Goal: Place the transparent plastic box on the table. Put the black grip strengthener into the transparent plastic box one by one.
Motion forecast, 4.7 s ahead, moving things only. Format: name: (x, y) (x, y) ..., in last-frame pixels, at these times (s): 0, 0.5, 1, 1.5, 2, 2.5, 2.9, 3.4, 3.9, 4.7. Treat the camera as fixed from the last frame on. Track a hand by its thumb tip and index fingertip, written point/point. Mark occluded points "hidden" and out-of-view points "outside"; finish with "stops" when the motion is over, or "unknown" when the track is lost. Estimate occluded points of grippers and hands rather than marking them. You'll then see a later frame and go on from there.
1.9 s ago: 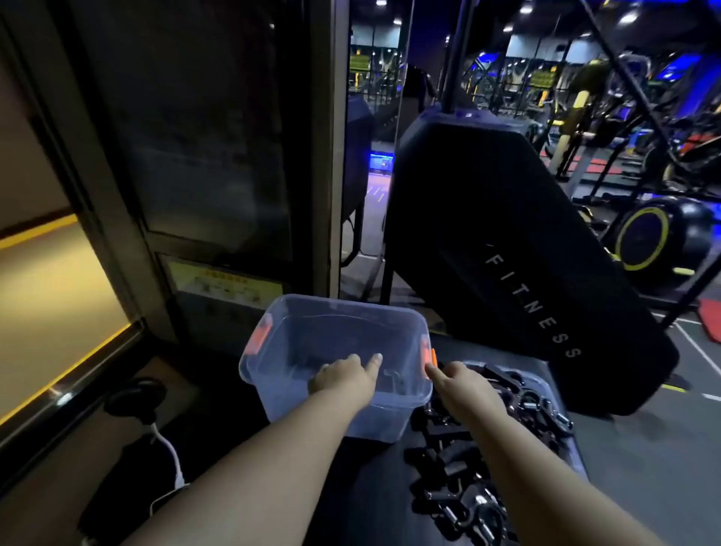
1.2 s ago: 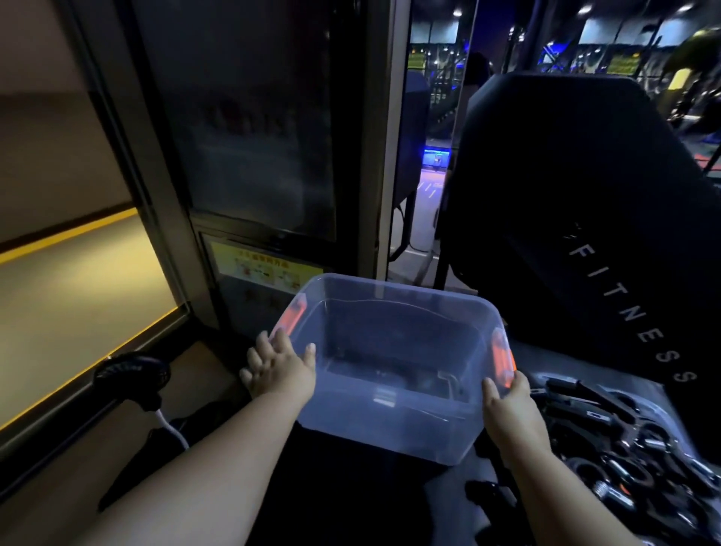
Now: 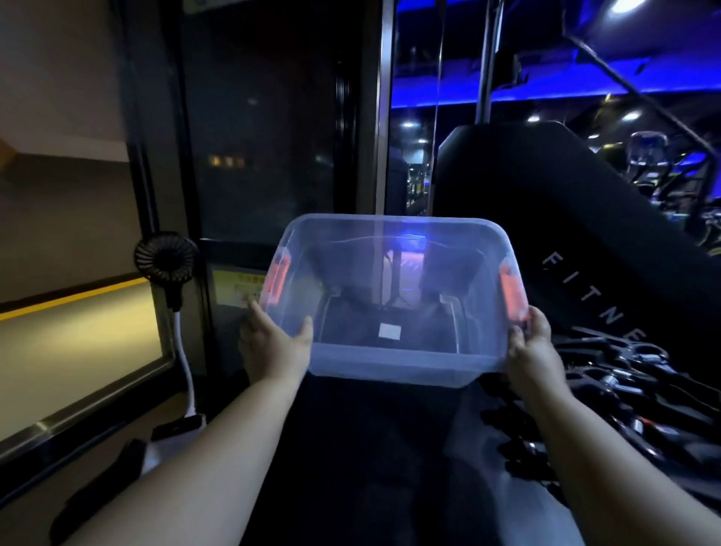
transparent plastic box with orange latches: (392, 298) (389, 320) (390, 325) (385, 328) (377, 330) (380, 329) (378, 329) (377, 332) (376, 339) (378, 340)
left hand: (307, 319)/(249, 305) (342, 396)/(335, 416) (386, 409)/(388, 427) (393, 418)/(399, 425) (384, 422)/(390, 428) (386, 416)/(384, 429) (385, 415)/(356, 430) (375, 423)/(368, 437) (377, 433)/(372, 449) (376, 433)/(360, 440)
right hand: (510, 327)/(523, 306) (523, 384)/(542, 348) (532, 390)/(549, 353) (615, 430)/(608, 422) (614, 467)/(630, 451) (611, 508)/(665, 461) (616, 527)/(673, 468) outside/(643, 484) outside/(594, 498) (564, 452)/(563, 447)

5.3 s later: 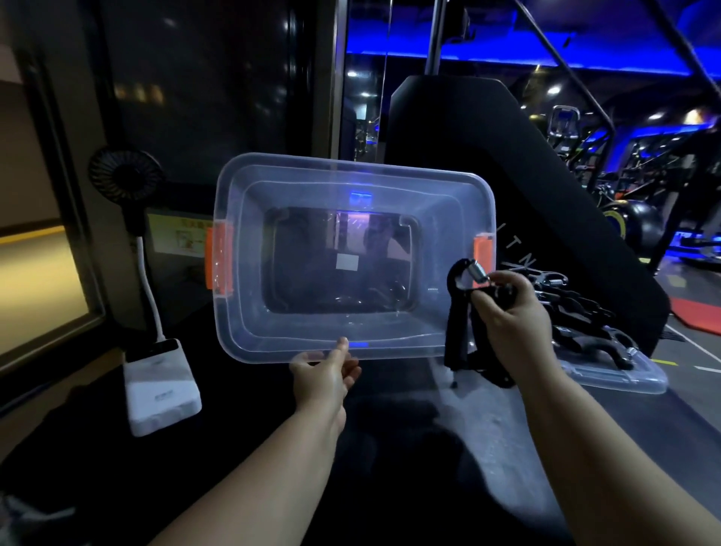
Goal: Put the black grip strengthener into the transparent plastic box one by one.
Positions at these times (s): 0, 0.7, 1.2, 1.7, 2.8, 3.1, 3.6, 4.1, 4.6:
black grip strengthener: (471, 321) (424, 281) (415, 278) (413, 274) (425, 273) stops
right hand: (475, 292)/(487, 281) (427, 265)/(430, 247) (426, 274)/(418, 261) (423, 268)/(418, 260) (443, 280)/(450, 262) (530, 335)/(527, 328) (503, 339)/(507, 327) (523, 303)/(547, 302) (524, 302)/(522, 291)

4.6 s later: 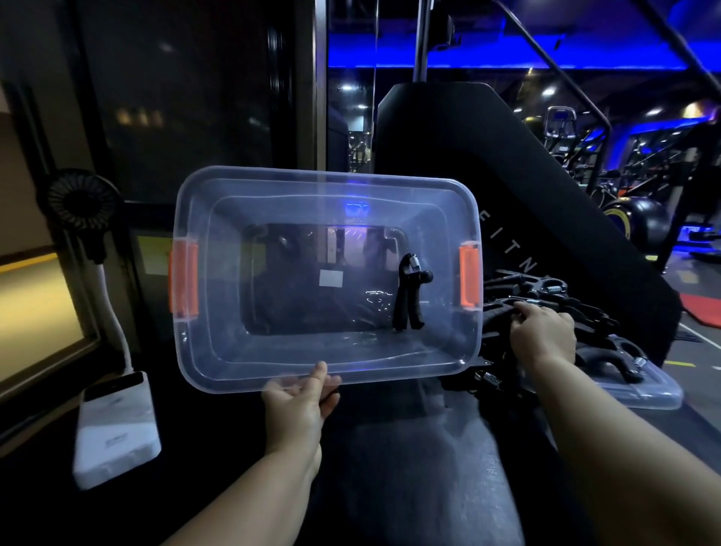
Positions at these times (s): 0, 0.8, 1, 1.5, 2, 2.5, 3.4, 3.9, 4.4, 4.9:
black grip strengthener: (509, 313) (523, 339) (527, 338) (562, 301) (425, 296) (405, 305) (395, 298) (392, 296) (393, 295) (398, 297)
right hand: (518, 314)/(516, 301) (545, 347)/(543, 339) (556, 351)/(558, 343) (576, 330)/(587, 322) (437, 317)/(441, 339) (414, 311)/(418, 307) (399, 310)/(415, 300) (400, 311)/(411, 304) (405, 309)/(410, 301) (402, 309)/(422, 293)

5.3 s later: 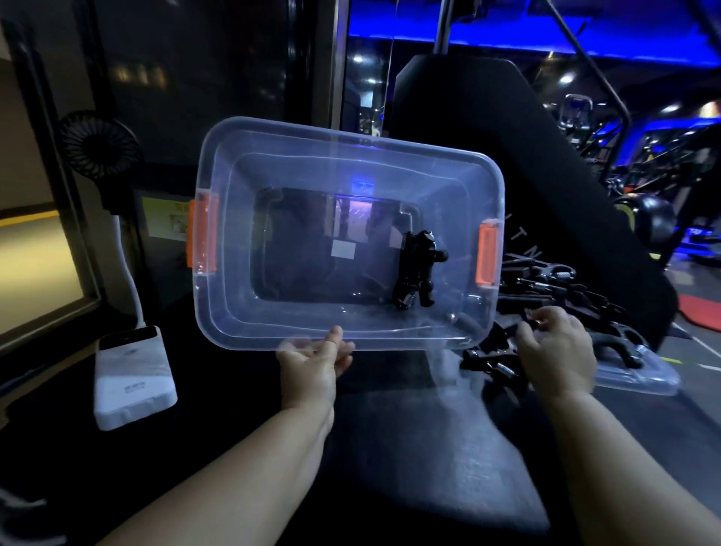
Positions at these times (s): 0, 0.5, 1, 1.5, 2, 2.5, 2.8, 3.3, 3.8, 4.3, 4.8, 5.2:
black grip strengthener: (509, 335) (509, 335) (514, 342) (530, 349) (527, 356) (538, 358) (564, 351) (536, 311) (424, 279) (406, 276) (401, 271) (396, 270)
right hand: (525, 324)/(535, 320) (516, 346)/(531, 332) (508, 358)/(538, 347) (531, 360)/(585, 360) (542, 358)/(540, 369) (532, 366)/(539, 364) (543, 362)/(562, 350) (566, 294)/(560, 299) (432, 254)/(434, 262) (409, 260)/(418, 270) (408, 264)/(423, 255) (405, 255)/(418, 244)

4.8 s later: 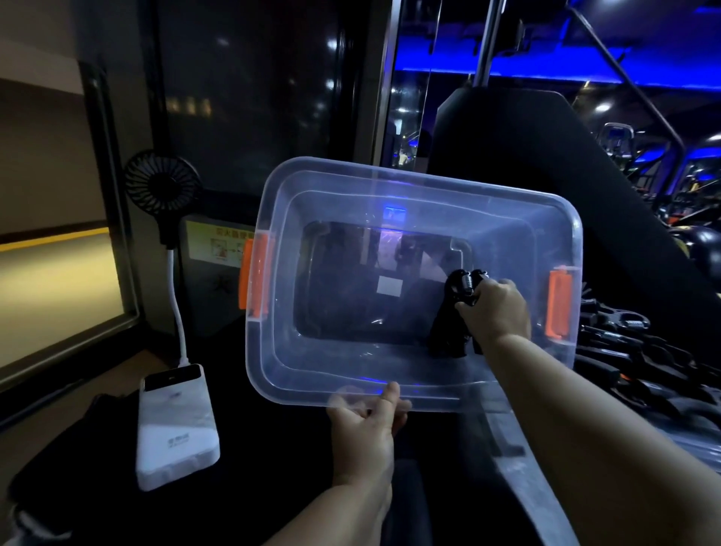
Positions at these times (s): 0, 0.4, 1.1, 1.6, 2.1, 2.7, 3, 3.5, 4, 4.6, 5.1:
black grip strengthener: (554, 430) (554, 430) (554, 430) (554, 430) (554, 430) (550, 425) (553, 426) (566, 439) (570, 449) (590, 443) (604, 448)
right hand: (462, 306)/(478, 297) (459, 296)/(472, 285) (445, 304)/(454, 274) (517, 315)/(515, 297) (573, 400)/(568, 392) (552, 412)/(566, 427) (567, 418)/(579, 437) (559, 450)/(585, 464) (560, 477)/(607, 477) (638, 428)/(641, 426) (622, 415)/(655, 451)

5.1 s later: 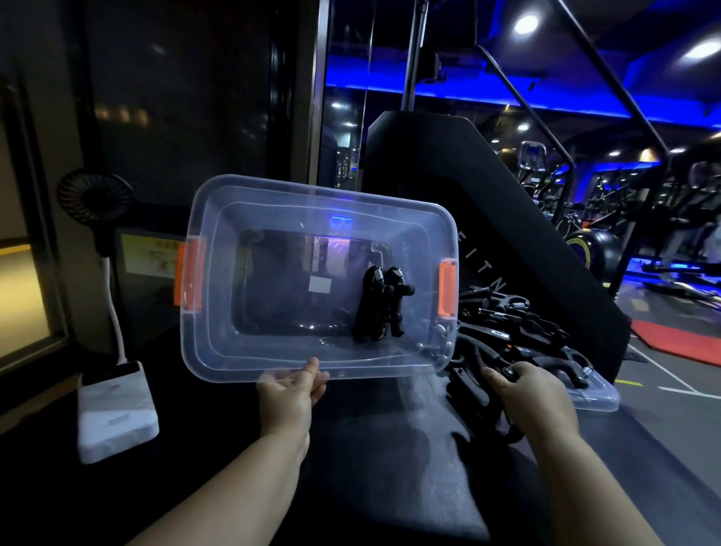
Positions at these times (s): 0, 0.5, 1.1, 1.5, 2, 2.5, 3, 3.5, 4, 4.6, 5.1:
black grip strengthener: (482, 396) (481, 351) (385, 333) (361, 317) (357, 310) (358, 306) (354, 305) (355, 304) (356, 303) (361, 307) (361, 307)
right hand: (486, 366)/(506, 389) (492, 338)/(498, 359) (389, 308)/(398, 325) (358, 317)/(364, 311) (355, 321)/(363, 308) (361, 324)/(376, 311) (356, 322)/(351, 293) (350, 325)/(351, 288) (348, 327)/(348, 281) (448, 317)/(453, 315) (469, 342)/(478, 337)

